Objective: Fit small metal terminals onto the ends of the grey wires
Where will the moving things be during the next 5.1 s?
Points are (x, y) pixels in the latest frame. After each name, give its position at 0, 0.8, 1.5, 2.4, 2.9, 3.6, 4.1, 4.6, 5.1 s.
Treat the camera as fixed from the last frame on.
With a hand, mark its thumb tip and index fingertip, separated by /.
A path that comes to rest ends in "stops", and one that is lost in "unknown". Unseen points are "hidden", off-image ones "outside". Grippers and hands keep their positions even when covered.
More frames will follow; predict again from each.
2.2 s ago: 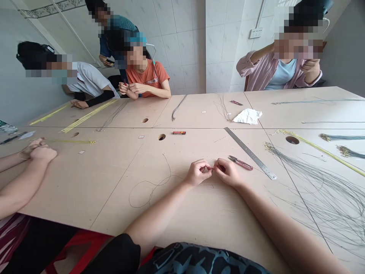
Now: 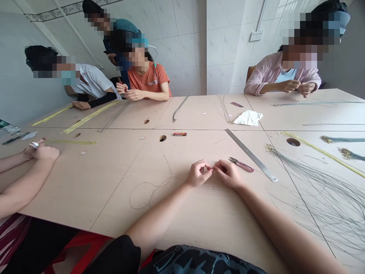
red-handled thread snips: (242, 164) (242, 164) (242, 164) (241, 157) (216, 164) (214, 165) (214, 165) (218, 163) (215, 165)
left hand: (213, 170)/(211, 172) (212, 168)/(209, 170) (212, 165)/(207, 168) (210, 166)/(206, 168) stops
right hand: (216, 168)/(217, 172) (217, 168)/(214, 170) (244, 154)/(242, 155) (242, 160)/(237, 156) (213, 164)/(212, 164) (212, 166)/(211, 167) (212, 166)/(212, 168) (214, 164)/(215, 166) (212, 166)/(213, 169)

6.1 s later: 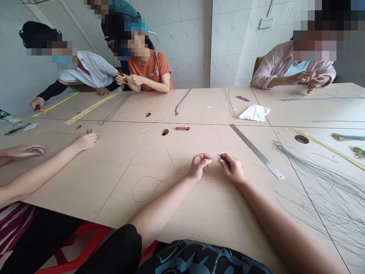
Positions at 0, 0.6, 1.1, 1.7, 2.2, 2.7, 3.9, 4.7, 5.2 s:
red-handled thread snips: (223, 159) (219, 162) (228, 152) (245, 153) (252, 158) stops
red lighter: (240, 168) (240, 168) (240, 168) (240, 168) (229, 161) hidden (219, 162) (218, 162) (222, 160)
right hand: (219, 159)/(220, 163) (217, 161)/(217, 165) (225, 154)/(225, 151) (243, 153)/(244, 153) (224, 158)/(227, 162) unknown

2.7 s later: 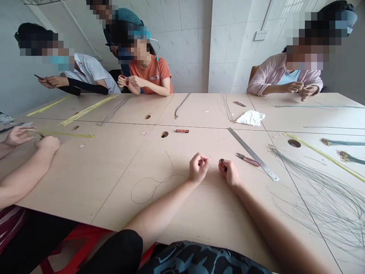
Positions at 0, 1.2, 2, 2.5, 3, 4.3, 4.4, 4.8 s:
red lighter: hidden (218, 164) (217, 164) (220, 161) (226, 163) (219, 163) stops

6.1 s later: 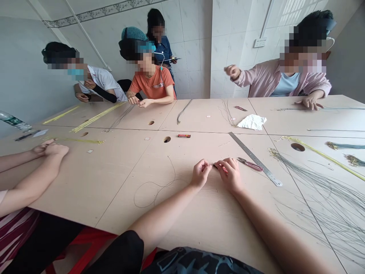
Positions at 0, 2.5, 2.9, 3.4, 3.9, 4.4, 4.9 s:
thin grey wire: (161, 186) (171, 187) (173, 186) (174, 186) (175, 184) (169, 186) (168, 180)
left hand: (211, 165)/(208, 170) (159, 173)/(159, 172) (165, 167)/(166, 166) (172, 163)/(168, 165) (166, 163)/(168, 165) (163, 157)/(168, 157) (207, 157)/(208, 160)

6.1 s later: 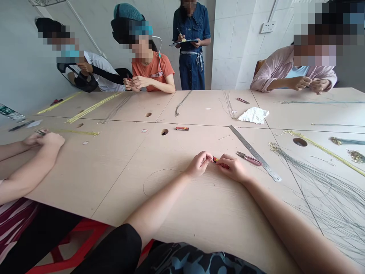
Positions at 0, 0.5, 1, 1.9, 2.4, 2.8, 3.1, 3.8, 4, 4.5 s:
red lighter: (221, 163) (221, 163) (221, 163) (221, 163) (221, 163) (221, 163) (221, 163) (218, 160) (221, 155) (222, 159)
left hand: (212, 157)/(211, 162) (213, 158)/(212, 163) (211, 158)/(212, 159) (216, 164)/(216, 165) (215, 163)/(215, 165) (215, 163)/(213, 165) (211, 156)/(208, 159) (209, 153)/(204, 156) (208, 151)/(203, 155) (208, 152)/(203, 158)
right hand: (219, 164)/(216, 168) (218, 165)/(215, 168) (220, 164)/(217, 168) (219, 162)/(219, 166) (218, 162)/(218, 166) (219, 162)/(220, 166) (224, 157)/(223, 160) (217, 161)/(219, 162) (218, 156)/(220, 159) (220, 153)/(221, 162)

